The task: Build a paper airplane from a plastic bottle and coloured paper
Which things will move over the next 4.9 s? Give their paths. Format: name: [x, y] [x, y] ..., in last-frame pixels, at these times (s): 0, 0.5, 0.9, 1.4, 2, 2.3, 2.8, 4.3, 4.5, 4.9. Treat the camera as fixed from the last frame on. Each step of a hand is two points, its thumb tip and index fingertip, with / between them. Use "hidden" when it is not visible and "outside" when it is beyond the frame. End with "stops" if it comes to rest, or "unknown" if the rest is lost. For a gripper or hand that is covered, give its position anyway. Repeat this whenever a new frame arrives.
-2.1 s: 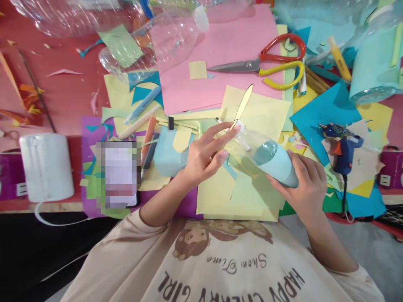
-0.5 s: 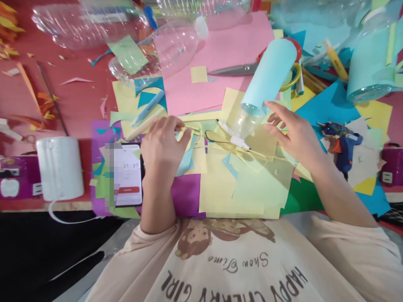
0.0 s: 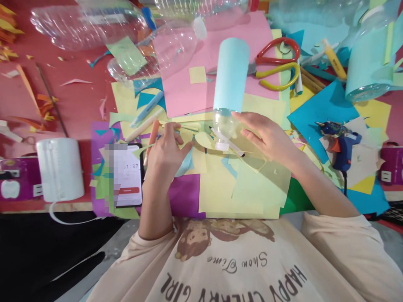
plastic bottle wrapped in light blue paper: [230, 88] [226, 67] stops
white marker pen: [232, 145] [236, 146] [265, 146] [280, 146] [263, 157] [261, 160] [255, 158] [280, 125] stops
black marker cap: [172, 124] [172, 124] [172, 124] [163, 131] [227, 150] [232, 158] [227, 159] [267, 109] stops
yellow paper strip with rounded ends: [199, 138] hidden hidden hidden hidden hidden hidden [240, 139] [234, 130] [236, 131]
right hand: [244, 132]/[232, 116] [236, 147]/[242, 149] [275, 148]/[277, 151] [290, 155]/[290, 154] [275, 163]/[275, 161] [270, 161]/[270, 162] [269, 153]/[264, 156] [250, 118]/[242, 127] [239, 136]/[242, 121] [239, 137]/[242, 119]

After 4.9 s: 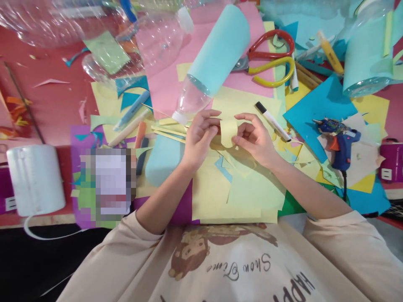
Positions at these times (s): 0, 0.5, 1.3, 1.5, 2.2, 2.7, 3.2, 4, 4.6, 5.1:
yellow paper strip with rounded ends: [229, 132] [230, 135] [230, 138] [231, 137] [227, 138] [229, 142] [230, 136] stops
left hand: [219, 123]/[220, 116] [223, 129]/[225, 126] [229, 134]/[221, 133] [230, 134]/[222, 133] [226, 132]/[217, 138] [232, 135]/[221, 139] [228, 133]/[218, 145] [228, 133]/[218, 145] [226, 137]/[220, 130] [227, 135]/[218, 124]
right hand: [231, 139]/[235, 119] [232, 139]/[230, 128] [232, 141]/[234, 124] [230, 141]/[233, 126] [229, 146]/[230, 124] [228, 140]/[238, 146] [228, 137]/[244, 144] [233, 136]/[243, 144] [237, 135]/[244, 145] [238, 141]/[235, 137]

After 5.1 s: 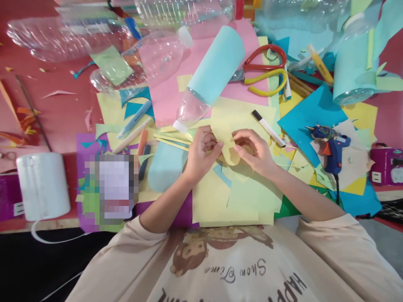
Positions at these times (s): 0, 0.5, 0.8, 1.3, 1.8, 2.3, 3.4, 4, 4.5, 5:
yellow paper strip with rounded ends: [228, 144] [229, 141] [229, 140] [229, 142] [230, 153] [230, 153] [230, 150] [228, 148] stops
left hand: [225, 143]/[216, 132] [221, 145]/[224, 140] [224, 149]/[226, 141] [228, 146]/[221, 142] [234, 149]/[221, 160] [234, 149]/[221, 160] [231, 147]/[212, 157] [227, 144]/[213, 156] [232, 149]/[226, 157] [232, 146]/[227, 155]
right hand: [234, 148]/[232, 144] [235, 146]/[232, 140] [235, 144]/[231, 142] [236, 145]/[237, 121] [235, 144]/[239, 125] [235, 143]/[240, 125] [236, 143]/[242, 125] [230, 149]/[236, 133] [234, 146]/[237, 150] [230, 147]/[235, 152]

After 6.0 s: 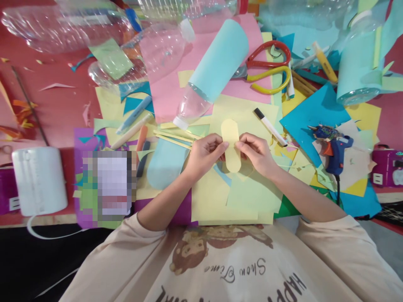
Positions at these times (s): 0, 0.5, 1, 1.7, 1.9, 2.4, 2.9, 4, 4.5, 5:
left hand: [230, 143]/[221, 152] [232, 146]/[220, 152] [231, 148]/[227, 149] [230, 145]/[223, 150] [233, 148]/[227, 149] [232, 146]/[223, 150] [226, 144]/[220, 150] [232, 149]/[230, 143] [230, 148]/[239, 144] [224, 148]/[238, 145]
right hand: [236, 141]/[243, 153] [231, 145]/[238, 151] [232, 148]/[238, 151] [232, 152]/[237, 155] [231, 150]/[237, 154] [231, 150]/[238, 156] [231, 149]/[237, 156] [235, 144]/[239, 147] [234, 147]/[240, 148] [241, 137]/[238, 148]

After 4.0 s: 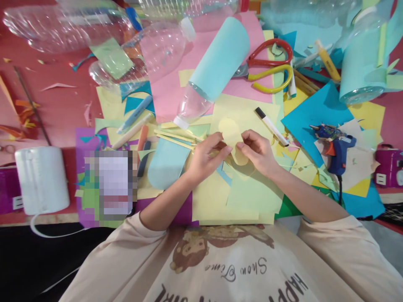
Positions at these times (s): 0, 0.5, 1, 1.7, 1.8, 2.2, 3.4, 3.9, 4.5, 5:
left hand: [233, 148]/[230, 143] [231, 148]/[240, 143] [224, 148]/[238, 145] [229, 146]/[219, 131] [232, 148]/[221, 134] [230, 145]/[224, 148] [231, 145]/[222, 151] [230, 145]/[228, 149] [229, 144]/[226, 150] [233, 146]/[222, 151]
right hand: [236, 144]/[240, 147] [235, 147]/[241, 148] [241, 137]/[239, 148] [237, 142]/[243, 146] [236, 143]/[242, 147] [233, 147]/[241, 149] stops

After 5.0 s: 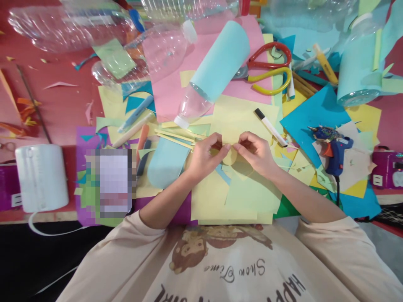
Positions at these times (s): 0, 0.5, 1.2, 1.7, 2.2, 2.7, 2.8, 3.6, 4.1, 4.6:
yellow paper strip with rounded ends: [230, 144] [229, 140] [231, 142] [234, 146] [234, 155] [235, 156] [233, 155] [233, 149] stops
left hand: [232, 146]/[222, 151] [225, 138]/[221, 145] [228, 145]/[224, 149] [228, 147]/[230, 148] [226, 148]/[233, 149] [224, 147]/[235, 150] [224, 147]/[235, 149] [231, 147]/[232, 146] [231, 147]/[232, 144] [230, 147]/[230, 147]

